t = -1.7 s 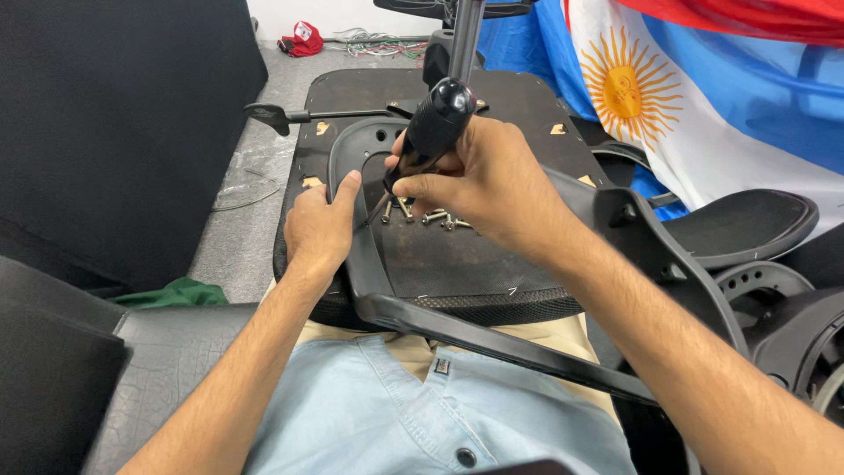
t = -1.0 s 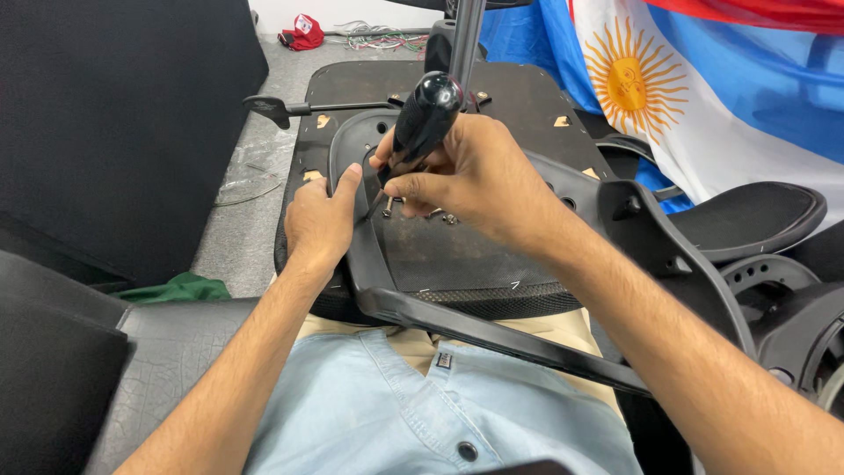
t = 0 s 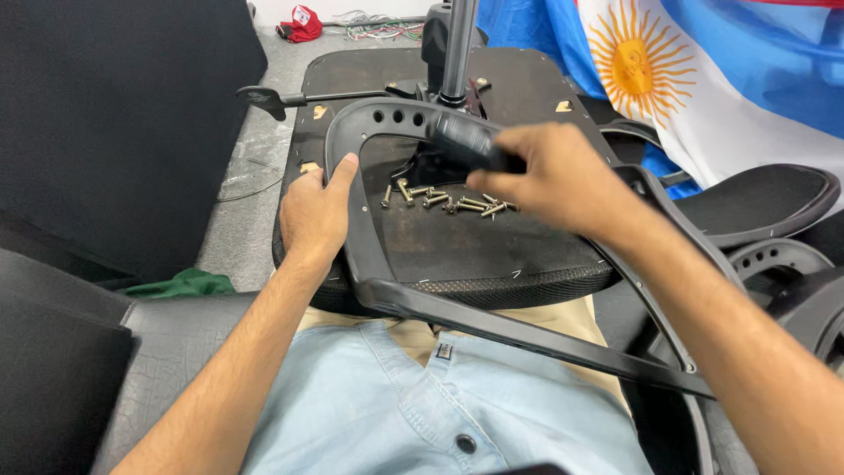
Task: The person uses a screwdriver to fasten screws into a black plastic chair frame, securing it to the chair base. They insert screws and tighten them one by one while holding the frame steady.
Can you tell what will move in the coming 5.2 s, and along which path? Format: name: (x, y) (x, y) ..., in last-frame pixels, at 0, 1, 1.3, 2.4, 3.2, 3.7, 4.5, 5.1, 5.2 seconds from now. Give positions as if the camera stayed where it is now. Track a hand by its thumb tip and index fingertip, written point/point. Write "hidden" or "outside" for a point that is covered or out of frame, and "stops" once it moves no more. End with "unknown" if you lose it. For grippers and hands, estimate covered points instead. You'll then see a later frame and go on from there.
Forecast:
black-handled screwdriver: (491, 153) (428, 230) stops
black plastic chair frame with holes: (521, 161) (517, 157) (517, 158) (517, 148) (506, 118) (499, 117) (503, 114) (580, 119) (572, 121)
small metal screw: hidden hidden hidden hidden (493, 216) (492, 206) (484, 213) (437, 239) (430, 243)
left hand: (350, 158)/(340, 202) (352, 158)/(347, 198) (353, 158)/(348, 197) (341, 141)/(359, 178) (355, 194)/(350, 192) (373, 240)/(375, 231) (381, 256)/(375, 246) (403, 233)/(397, 205) (399, 234)/(394, 207)
right hand: (476, 183)/(500, 176) (447, 212)/(451, 209) (446, 215)/(455, 211) (470, 301)/(473, 315) (466, 232)/(477, 220) (497, 204)/(511, 193) (486, 218)/(498, 207) (446, 230)/(430, 239) (436, 236)/(418, 245)

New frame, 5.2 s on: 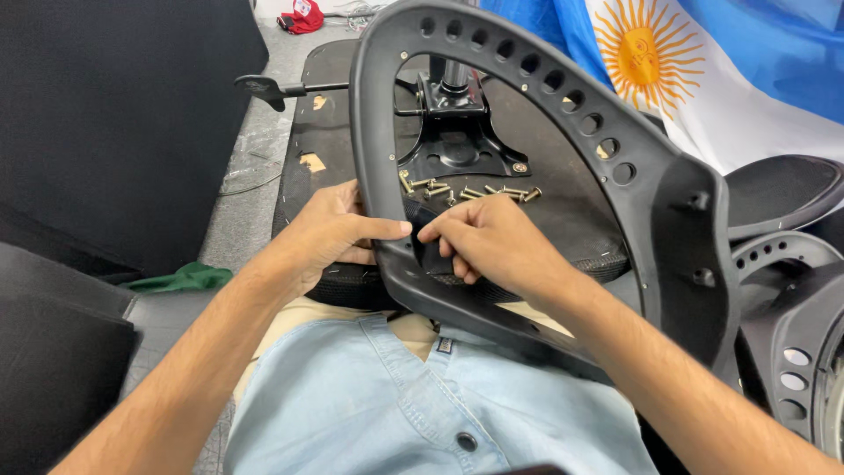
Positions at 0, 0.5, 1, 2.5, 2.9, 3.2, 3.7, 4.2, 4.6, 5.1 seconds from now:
black-handled screwdriver: (425, 220) (425, 220) (425, 220) (425, 220) (425, 220) (425, 220) (425, 220) (425, 220) (440, 233) (471, 172)
black plastic chair frame with holes: (583, 112) (580, 119) (575, 119) (573, 123) (574, 125) (572, 122) (573, 124) (570, 133) (564, 143) (549, 137)
small metal screw: (436, 238) (405, 255) (407, 253) (408, 254) hidden hidden hidden (411, 259) hidden hidden
left hand: (405, 228)/(400, 202) (403, 244)/(394, 214) (400, 242)/(394, 210) (403, 244)/(397, 212) (405, 245)/(397, 215) (405, 245)/(395, 214) (405, 245)/(396, 213) (405, 253)/(395, 217) (401, 255)/(395, 222) (406, 248)/(408, 218)
right hand: (442, 231)/(424, 240) (408, 260)/(405, 267) (414, 254)/(409, 263) (415, 261)/(418, 269) (411, 259)/(416, 261) (411, 260)/(414, 268) (413, 259)/(414, 268) (421, 263)/(417, 270) (454, 240)/(458, 217) (509, 200)/(506, 188)

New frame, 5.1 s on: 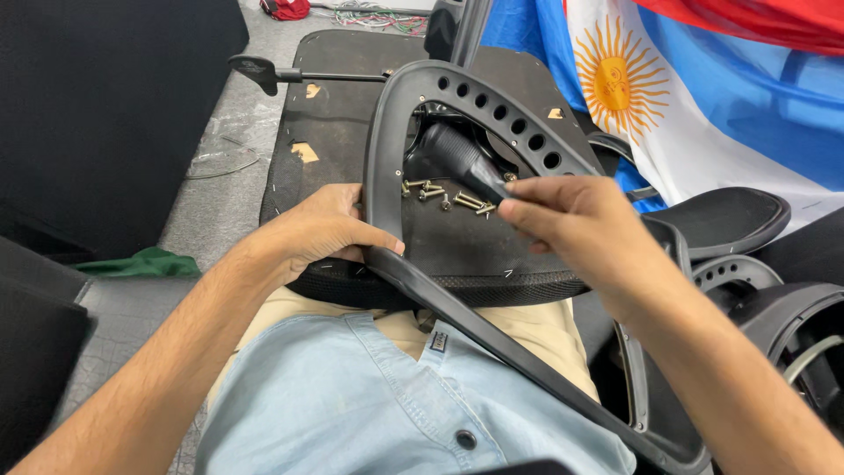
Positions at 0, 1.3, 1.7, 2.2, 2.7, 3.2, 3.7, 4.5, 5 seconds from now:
black-handled screwdriver: (483, 175) (472, 150) (471, 150) (464, 154) (477, 166) (475, 158) (480, 171) (493, 171) (497, 169)
black plastic chair frame with holes: (546, 150) (563, 170) (561, 167) (563, 173) (562, 161) (560, 165) (568, 174) (557, 173) (561, 174)
right hand: (506, 206)/(501, 195) (444, 204)/(432, 156) (437, 207)/(413, 179) (413, 215)/(416, 187) (428, 227)/(441, 200) (448, 208)/(425, 184) (428, 222)/(431, 193) (459, 213)/(450, 175) (447, 221)/(452, 200)

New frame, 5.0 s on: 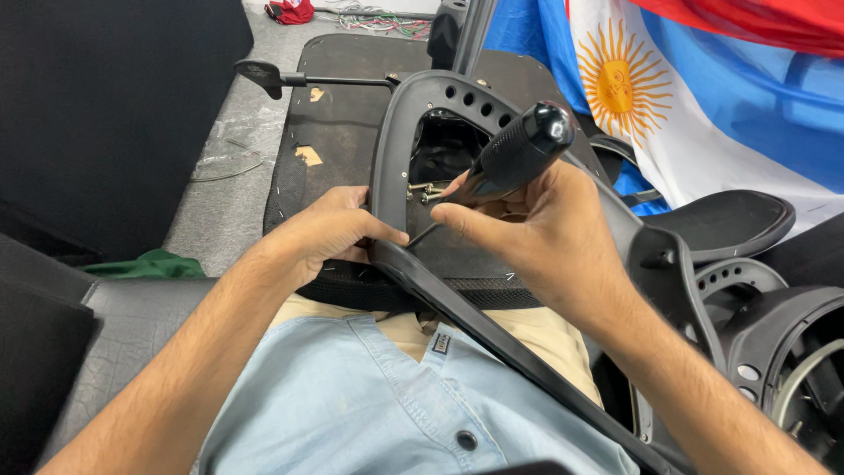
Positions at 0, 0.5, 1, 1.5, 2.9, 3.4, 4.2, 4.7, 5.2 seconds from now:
black-handled screwdriver: (496, 169) (486, 177) (494, 179) (479, 175) (475, 181) (488, 185) (499, 205) (512, 210) (499, 217)
right hand: (447, 221)/(452, 200) (455, 233)/(437, 200) (445, 223)/(434, 186) (432, 229)/(445, 207) (435, 239)/(440, 213) (459, 232)/(438, 199) (464, 242)/(443, 209) (446, 241)/(482, 223) (466, 249)/(452, 217)

